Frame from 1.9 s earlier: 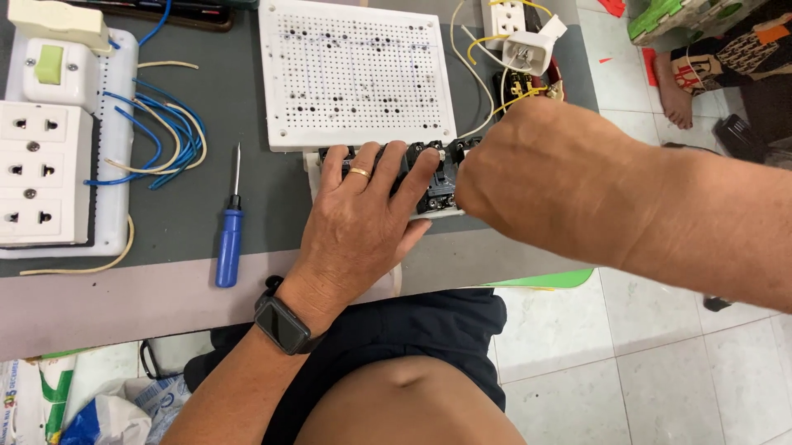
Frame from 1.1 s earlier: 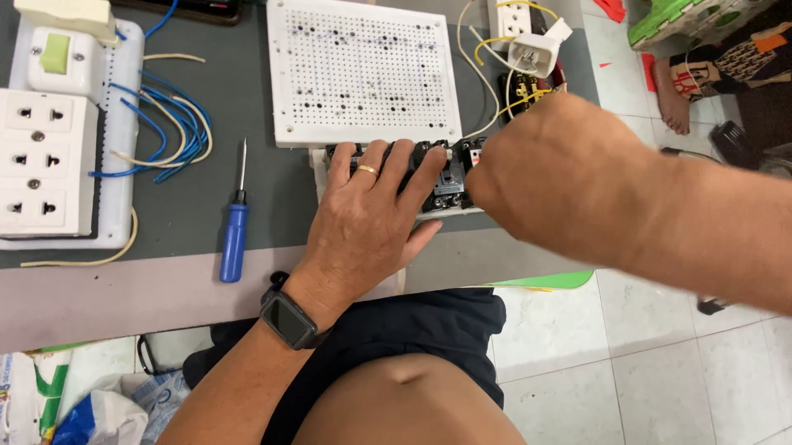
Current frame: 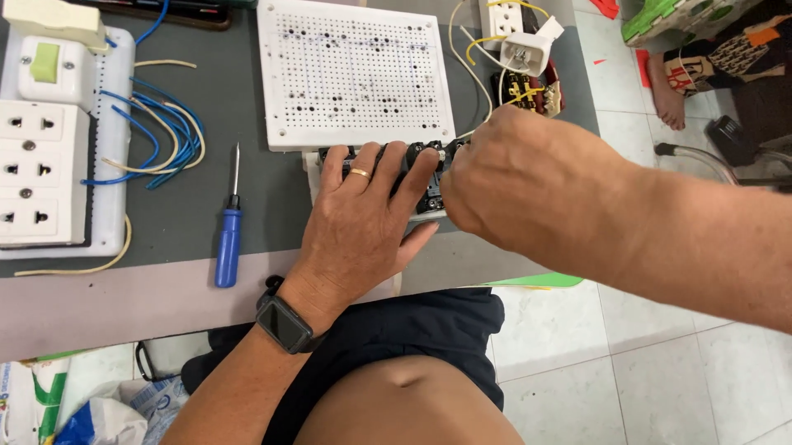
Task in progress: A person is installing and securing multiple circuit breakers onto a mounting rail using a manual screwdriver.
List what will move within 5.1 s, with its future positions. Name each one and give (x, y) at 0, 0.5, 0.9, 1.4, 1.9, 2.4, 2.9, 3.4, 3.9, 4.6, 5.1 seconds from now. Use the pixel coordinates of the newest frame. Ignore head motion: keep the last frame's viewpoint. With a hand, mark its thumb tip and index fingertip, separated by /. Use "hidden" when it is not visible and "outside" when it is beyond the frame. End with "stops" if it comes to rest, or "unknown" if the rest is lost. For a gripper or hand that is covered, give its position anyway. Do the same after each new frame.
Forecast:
blue-handled screwdriver: (230, 221) (230, 221) (230, 221) (230, 221) (230, 221) (230, 221) (230, 221) (273, 235) (385, 295) (399, 207) (399, 191)
slim black screwdriver with blue cap: hidden hidden hidden hidden hidden hidden (619, 176) (579, 198) (579, 198) (579, 198) hidden
left hand: (435, 219)/(431, 151) (435, 221)/(433, 151) (436, 222)/(432, 153) (436, 222)/(434, 152) (439, 223)/(436, 155) (561, 222)/(583, 151) (481, 261)/(471, 217) (271, 255)/(257, 248) (400, 301)/(374, 275) (401, 207)/(390, 195) (406, 210)/(388, 210)
right hand: (511, 179)/(517, 208) (522, 171)/(513, 201) (531, 163)/(514, 183) (532, 164)/(511, 180) (528, 162)/(521, 185) (605, 192)/(636, 188) (599, 198)/(634, 206) (581, 205)/(592, 197) (556, 305)/(545, 303) (414, 221)/(408, 180) (389, 218)/(418, 192)

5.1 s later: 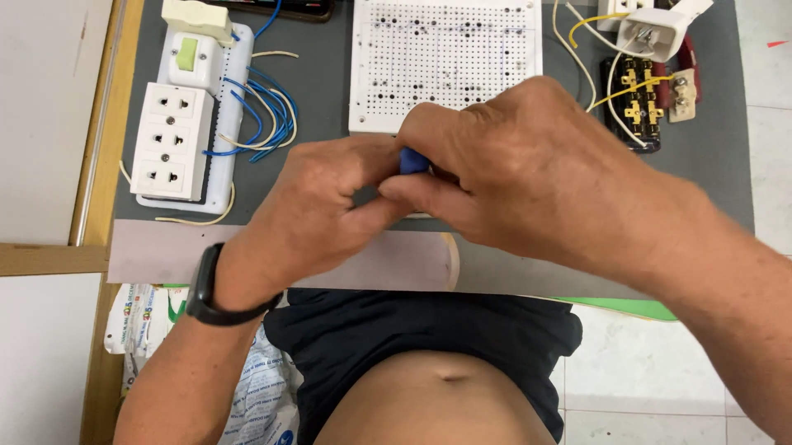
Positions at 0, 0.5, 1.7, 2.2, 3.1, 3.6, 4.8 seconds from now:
blue-handled screwdriver: (413, 162) (451, 153) (501, 167) (531, 160) (577, 168) (577, 158) (556, 188)
left hand: (419, 182)/(403, 182) (447, 187)/(425, 189) (492, 183)/(476, 194) (508, 196)/(488, 194) (550, 187)/(513, 200) (555, 181)/(528, 188) (530, 195)/(503, 198)
right hand: (401, 189)/(432, 164) (440, 158)/(466, 168) (476, 160)/(548, 181) (500, 155)/(584, 184) (579, 178)/(588, 177) (582, 167)/(582, 173) (522, 183)/(619, 175)

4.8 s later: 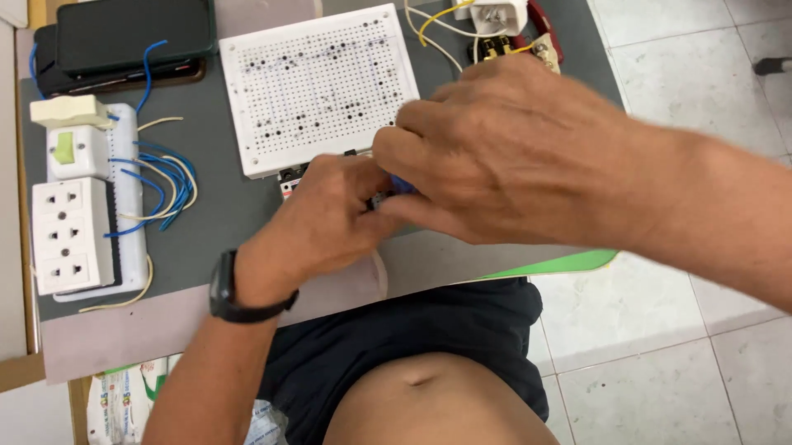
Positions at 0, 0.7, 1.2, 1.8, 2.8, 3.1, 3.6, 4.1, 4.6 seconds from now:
blue-handled screwdriver: (400, 184) hidden hidden hidden hidden (408, 197) (402, 159) (427, 155) (499, 158)
left hand: (399, 193)/(377, 202) (427, 194)/(384, 203) (390, 201)/(388, 201) (435, 187)/(409, 173) (425, 202)/(429, 186) (424, 213)/(423, 204) (414, 199)/(399, 208) (432, 189)/(405, 202) (495, 177)/(495, 172)
right hand: (372, 187)/(450, 157) (369, 130)/(461, 166) (331, 200)/(417, 160) (375, 129)/(458, 132) (402, 179)/(416, 176) (406, 206)/(438, 196) (394, 184)/(428, 155) (403, 171)/(455, 148) (505, 161)/(487, 162)

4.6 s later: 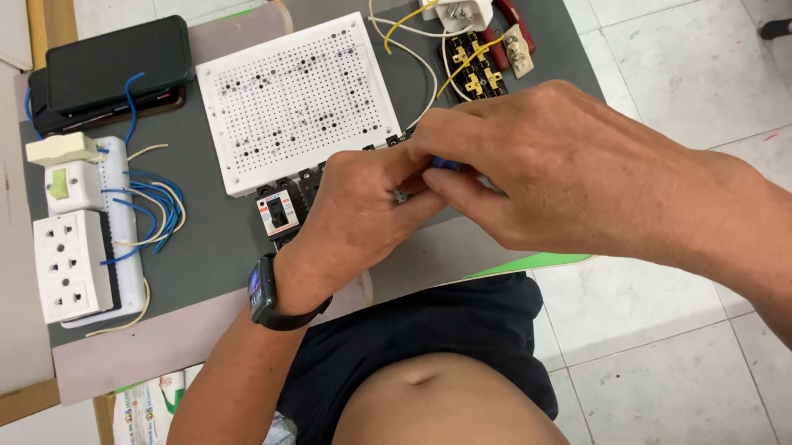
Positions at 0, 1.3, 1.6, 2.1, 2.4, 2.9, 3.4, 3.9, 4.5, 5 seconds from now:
blue-handled screwdriver: (444, 163) (434, 160) (443, 141) (411, 174) (416, 127) hidden hidden hidden hidden hidden
left hand: (447, 181)/(450, 176) (431, 182)/(409, 196) (429, 172)/(407, 187) (428, 180)/(383, 200) (423, 167)/(405, 172) (431, 179)/(392, 204) (454, 185)/(413, 197) (409, 227)/(412, 188) (313, 249)/(275, 184) (312, 250)/(277, 188)
right hand: (444, 167)/(426, 170) (424, 176)/(468, 141) (426, 116)/(511, 137) (391, 195)/(446, 144) (408, 118)/(486, 125) (404, 180)/(443, 158) (425, 174)/(428, 146) (508, 148)/(518, 177) (487, 149)/(496, 174) (480, 138)/(480, 175)

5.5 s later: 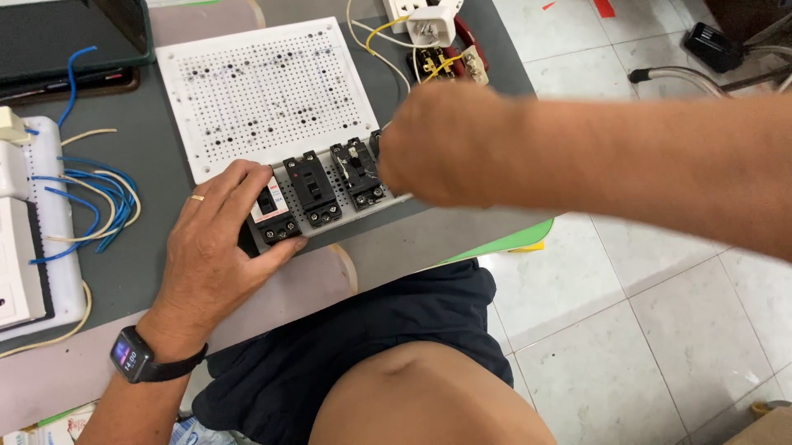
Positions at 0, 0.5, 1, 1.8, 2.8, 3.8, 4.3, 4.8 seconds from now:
left hand: (294, 240)/(266, 172) (294, 241)/(265, 172) (418, 170)/(415, 174) (416, 172)/(421, 181) (416, 174)/(414, 189) (421, 178)/(428, 183) (435, 180)/(420, 187) (423, 174)/(410, 195)
right hand: (432, 159)/(436, 177) (419, 158)/(418, 179) (428, 159)/(440, 165) (436, 129)/(458, 148) (414, 142)/(435, 124) (460, 128)/(472, 153) (438, 144)/(423, 168) (441, 144)/(436, 165)

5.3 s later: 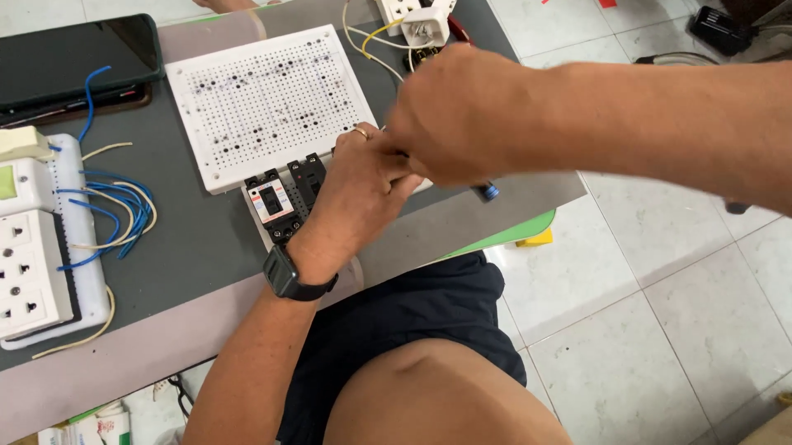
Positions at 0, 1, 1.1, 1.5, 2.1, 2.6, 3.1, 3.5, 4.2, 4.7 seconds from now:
blue-handled screwdriver: hidden hidden hidden hidden hidden hidden hidden (461, 122) (443, 100) (429, 84)
left hand: (422, 172)/(413, 196) (416, 175)/(406, 194) (415, 170)/(398, 201) (420, 171)/(418, 183) (350, 182)/(357, 168) (315, 255)/(277, 186) (316, 250)/(263, 180) (315, 251)/(268, 172) (330, 225)/(309, 144) (337, 230)/(321, 158)
right hand: (429, 130)/(435, 146) (445, 141)/(461, 165) (433, 146)/(430, 126) (421, 143)/(469, 139) (425, 160)/(456, 142) (457, 142)/(460, 152) (442, 153)/(439, 160) (471, 132)/(517, 139) unknown

